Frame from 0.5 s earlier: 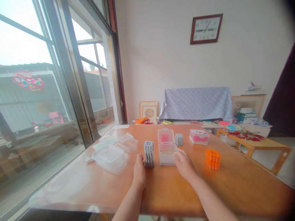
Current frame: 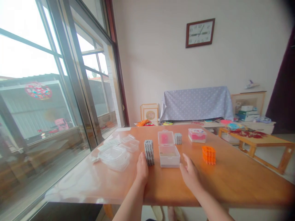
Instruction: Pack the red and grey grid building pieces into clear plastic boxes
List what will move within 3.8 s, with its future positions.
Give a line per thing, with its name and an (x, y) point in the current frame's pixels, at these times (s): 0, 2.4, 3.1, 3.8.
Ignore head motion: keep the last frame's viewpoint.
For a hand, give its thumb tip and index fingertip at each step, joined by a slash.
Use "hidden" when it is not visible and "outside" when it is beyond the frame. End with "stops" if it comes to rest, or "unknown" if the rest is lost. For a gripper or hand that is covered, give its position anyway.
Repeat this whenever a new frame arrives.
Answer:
right hand: (182, 164)/(183, 154) (180, 153)/(180, 149) (150, 145)/(150, 137) (149, 145)/(149, 138)

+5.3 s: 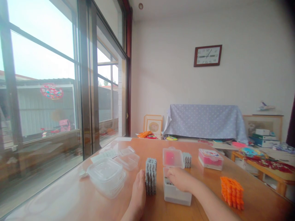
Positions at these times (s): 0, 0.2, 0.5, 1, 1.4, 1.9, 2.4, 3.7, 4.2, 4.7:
grey grid building piece: (151, 161) (151, 161) (151, 161) (151, 161) (151, 161) (151, 162) (165, 165) (170, 180) (171, 181) (169, 180)

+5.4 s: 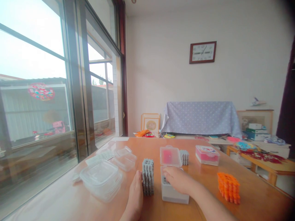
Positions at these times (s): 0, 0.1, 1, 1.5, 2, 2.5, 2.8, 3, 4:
grey grid building piece: (148, 162) (148, 162) (148, 162) (148, 162) (148, 162) (170, 163) (178, 173) (179, 179) (183, 182)

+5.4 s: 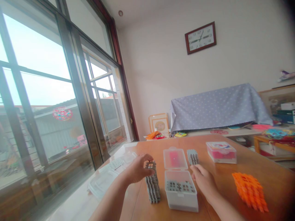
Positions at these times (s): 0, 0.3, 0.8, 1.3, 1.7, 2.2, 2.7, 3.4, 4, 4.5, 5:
clear plastic box with hinged lid: (180, 185) (180, 185) (180, 185) (180, 185) (180, 185) (180, 185) (180, 185) (180, 185) (178, 186) (184, 181) (180, 183)
grey grid building piece: (150, 166) (173, 169) (188, 183) stops
grey grid building piece: hidden hidden (151, 169) (151, 169) (151, 169) (151, 169) (150, 167) (162, 185) stops
left hand: (151, 173)/(153, 162) (175, 178)/(175, 168) (191, 190)/(187, 178) (185, 187)/(189, 191) (179, 175)/(182, 175) (150, 173)/(153, 163) (152, 175)/(154, 163) (157, 162)/(157, 160) (141, 175)/(143, 176) (143, 175)/(146, 180) (143, 176)/(146, 182)
right hand: (193, 166)/(193, 175) (193, 166)/(193, 174) (195, 164)/(194, 172) (195, 164)/(194, 172) (195, 164)/(195, 172) (194, 165)/(194, 173) (194, 165)/(194, 173) (195, 165)/(195, 173) (175, 190)/(181, 193) (185, 190)/(187, 187) (167, 197)/(160, 194)

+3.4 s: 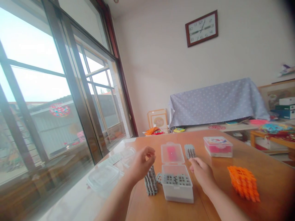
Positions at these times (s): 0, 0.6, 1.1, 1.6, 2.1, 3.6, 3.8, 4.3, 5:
clear plastic box with hinged lid: (177, 179) (174, 179) (180, 174) (176, 177) (176, 177) (176, 177) (176, 177) (176, 177) (180, 174)
grey grid building piece: (159, 178) (159, 178) (159, 178) (160, 178) (163, 198) (152, 173) (152, 173) (151, 174) (157, 179)
left hand: (153, 157)/(154, 155) (139, 169)/(140, 170) (140, 170)/(143, 174) (140, 171)/(143, 176) (141, 172)/(143, 176) (146, 188)/(141, 177) (148, 188)/(141, 174) (146, 187)/(141, 174) (152, 192)/(147, 176)
right hand: (191, 159)/(191, 167) (171, 183)/(177, 186) (181, 184)/(183, 180) (164, 190)/(157, 187) (166, 206)/(161, 204) (150, 181)/(155, 180) (149, 182)/(154, 181) (152, 182)/(154, 181) (187, 186)/(180, 177)

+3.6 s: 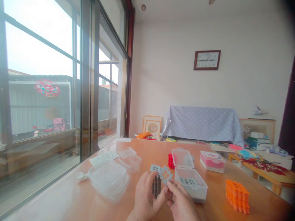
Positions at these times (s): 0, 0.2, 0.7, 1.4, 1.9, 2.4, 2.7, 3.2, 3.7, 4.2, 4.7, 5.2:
clear plastic box with hinged lid: (189, 181) (189, 181) (189, 181) (189, 180) (184, 184) stops
grey grid building piece: (165, 175) (165, 175) (164, 176) (170, 181) (170, 182) (174, 186) (177, 184) (177, 181) (178, 183) stops
left hand: (163, 189)/(159, 176) (164, 188)/(159, 174) (162, 187)/(159, 174) (168, 193)/(166, 176) (168, 193)/(167, 176) (171, 196)/(170, 178) (170, 196)/(167, 176) (158, 180)/(155, 171) (158, 181)/(156, 173) (158, 180)/(157, 174) (157, 179)/(156, 172) (155, 171)/(153, 161)
right hand: (169, 181)/(169, 182) (169, 182)/(168, 182) (171, 183)/(168, 183) (197, 191)/(190, 182) (190, 195)/(184, 191) (190, 196)/(176, 175) (188, 191)/(175, 178) (187, 186)/(180, 180) (182, 182)/(179, 182) unknown

